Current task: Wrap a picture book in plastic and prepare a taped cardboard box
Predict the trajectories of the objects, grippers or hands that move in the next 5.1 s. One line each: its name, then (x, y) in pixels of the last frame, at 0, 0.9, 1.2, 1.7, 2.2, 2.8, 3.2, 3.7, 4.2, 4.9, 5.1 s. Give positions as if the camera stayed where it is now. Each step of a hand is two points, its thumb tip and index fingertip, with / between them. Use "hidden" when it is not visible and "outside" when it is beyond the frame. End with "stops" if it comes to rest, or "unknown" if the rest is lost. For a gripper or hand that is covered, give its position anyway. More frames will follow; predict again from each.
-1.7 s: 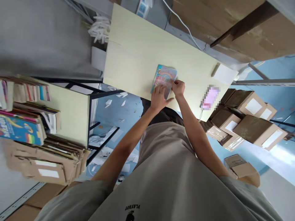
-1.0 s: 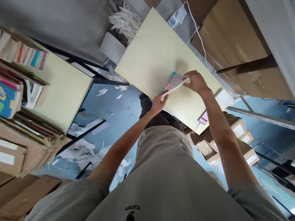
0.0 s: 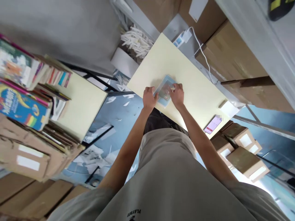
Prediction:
light blue picture book: (165, 91) (163, 90) (165, 89) (180, 100) stops
translucent plastic wrap: (163, 90) (162, 90) (164, 88) (179, 99) stops
yellow and black utility knife: (279, 7) (279, 7) (279, 7) (279, 7) (279, 7) (279, 7) outside (221, 61) (183, 99) (175, 92) (174, 92)
left hand: (157, 93)/(156, 89) (157, 89)/(158, 87) (156, 86)/(158, 84) (171, 98)/(172, 94) (182, 101)/(182, 93) (263, 3)/outside (239, 6)/outside (170, 90)/(177, 86) (168, 100)/(175, 94) (167, 94)/(175, 88) (166, 93)/(175, 88)
right hand: (170, 88)/(170, 85) (166, 93)/(170, 95) (170, 90)/(173, 95) (186, 104)/(186, 105) (186, 106)/(186, 103) outside outside (217, 70)/(223, 60) (180, 102)/(185, 97) (173, 96)/(178, 90) (174, 97)/(177, 90)

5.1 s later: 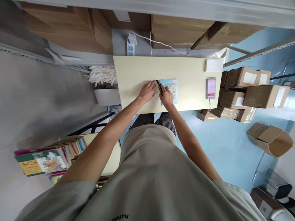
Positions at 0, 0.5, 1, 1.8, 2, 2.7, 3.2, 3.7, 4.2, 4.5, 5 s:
light blue picture book: (170, 90) (170, 90) (170, 90) (170, 90) (170, 90) (170, 90) (168, 91) (175, 91) (196, 78) (198, 79) (180, 85)
translucent plastic wrap: (168, 88) (168, 88) (168, 88) (168, 88) (168, 88) (168, 88) (167, 90) (175, 90) (198, 77) (198, 78) (180, 84)
yellow and black utility knife: (160, 88) (161, 93) (161, 106) (177, 74) (180, 26) outside outside stops
left hand: (154, 94)/(157, 84) (155, 93)/(157, 84) (155, 94)/(158, 84) (161, 91)/(162, 76) (168, 71)/(168, 46) (155, 67)/(151, 45) (162, 99)/(162, 93) (171, 98)/(170, 92) (183, 84)/(180, 83) (193, 84)/(184, 84) (177, 97)/(177, 94)
right hand: (162, 93)/(161, 85) (163, 98)/(161, 90) (164, 111)/(161, 108) (179, 83)/(178, 68) (184, 42)/(186, 20) outside (174, 92)/(176, 89) (177, 91)/(179, 90) (206, 81)/(199, 79) (208, 81)/(198, 77) (179, 90)/(179, 95)

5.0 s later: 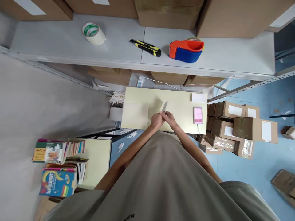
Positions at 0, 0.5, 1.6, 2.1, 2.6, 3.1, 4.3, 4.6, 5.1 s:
light blue picture book: (164, 109) (163, 103) (148, 108) (134, 108) (132, 99) (135, 100) stops
translucent plastic wrap: (164, 108) (165, 103) (148, 106) (134, 107) (132, 99) (135, 100) stops
small cardboard box with white labels: outside outside outside outside outside outside outside (81, 220) outside
left hand: (163, 118)/(164, 116) (154, 105)/(148, 98) (151, 117)/(151, 111) (126, 112)/(131, 109) (132, 103)/(131, 98) (121, 111)/(124, 106) outside/(79, 220) outside outside
right hand: (159, 112)/(162, 116) (173, 102)/(169, 107) (148, 111)/(147, 117) (140, 108)/(144, 108) (134, 100)/(138, 102) (129, 105)/(135, 111) outside/(92, 215) outside outside

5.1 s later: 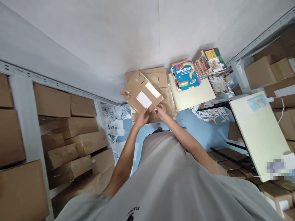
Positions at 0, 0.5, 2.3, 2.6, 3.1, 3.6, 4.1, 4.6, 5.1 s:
small cardboard box with white labels: (142, 94) (190, 109) (275, 130) (282, 130) (279, 132) (284, 133) (284, 133) (286, 133) (283, 133)
left hand: (150, 115)/(148, 108) (179, 96)/(175, 94) (270, 116)/(269, 116) (289, 118)/(275, 118) (283, 122)/(274, 119) (284, 122)/(277, 119) (286, 124)/(281, 120) (283, 123)/(283, 123) (289, 123)/(279, 122)
right hand: (154, 105)/(157, 105) (215, 118)/(213, 118) outside/(284, 146) outside/(288, 140) outside/(286, 142) outside/(291, 146) outside/(290, 145) outside/(293, 144) outside/(287, 143)

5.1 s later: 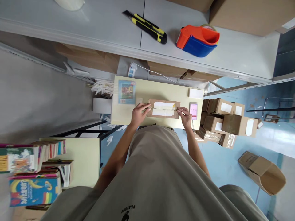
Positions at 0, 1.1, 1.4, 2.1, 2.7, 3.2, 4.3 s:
orange and blue tape dispenser: (198, 41) (198, 41) (198, 41) (178, 80) (161, 109) (157, 115) (155, 112)
left hand: (151, 108)/(151, 105) (152, 100)/(151, 99) (176, 73)/(174, 70) (169, 99)/(167, 93) (143, 114)/(146, 101) (144, 112)/(146, 110) (148, 103)/(147, 108)
right hand: (177, 110)/(176, 108) (185, 107)/(184, 103) (197, 65)/(200, 54) (172, 90)/(176, 86) (160, 118)/(167, 109) (161, 124)/(161, 109) (154, 112)/(173, 113)

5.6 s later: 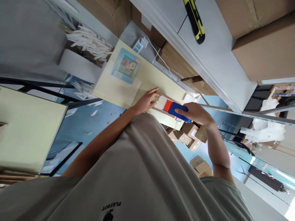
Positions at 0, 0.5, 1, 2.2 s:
orange and blue tape dispenser: (177, 110) (173, 111) (172, 113) (190, 122)
left hand: (154, 102)/(159, 97) (155, 104)/(156, 91) (154, 98)/(153, 99) (153, 96)/(152, 100)
right hand: (173, 110)/(184, 116) (171, 111)/(177, 115) (170, 113)/(174, 114) (189, 121)/(192, 126)

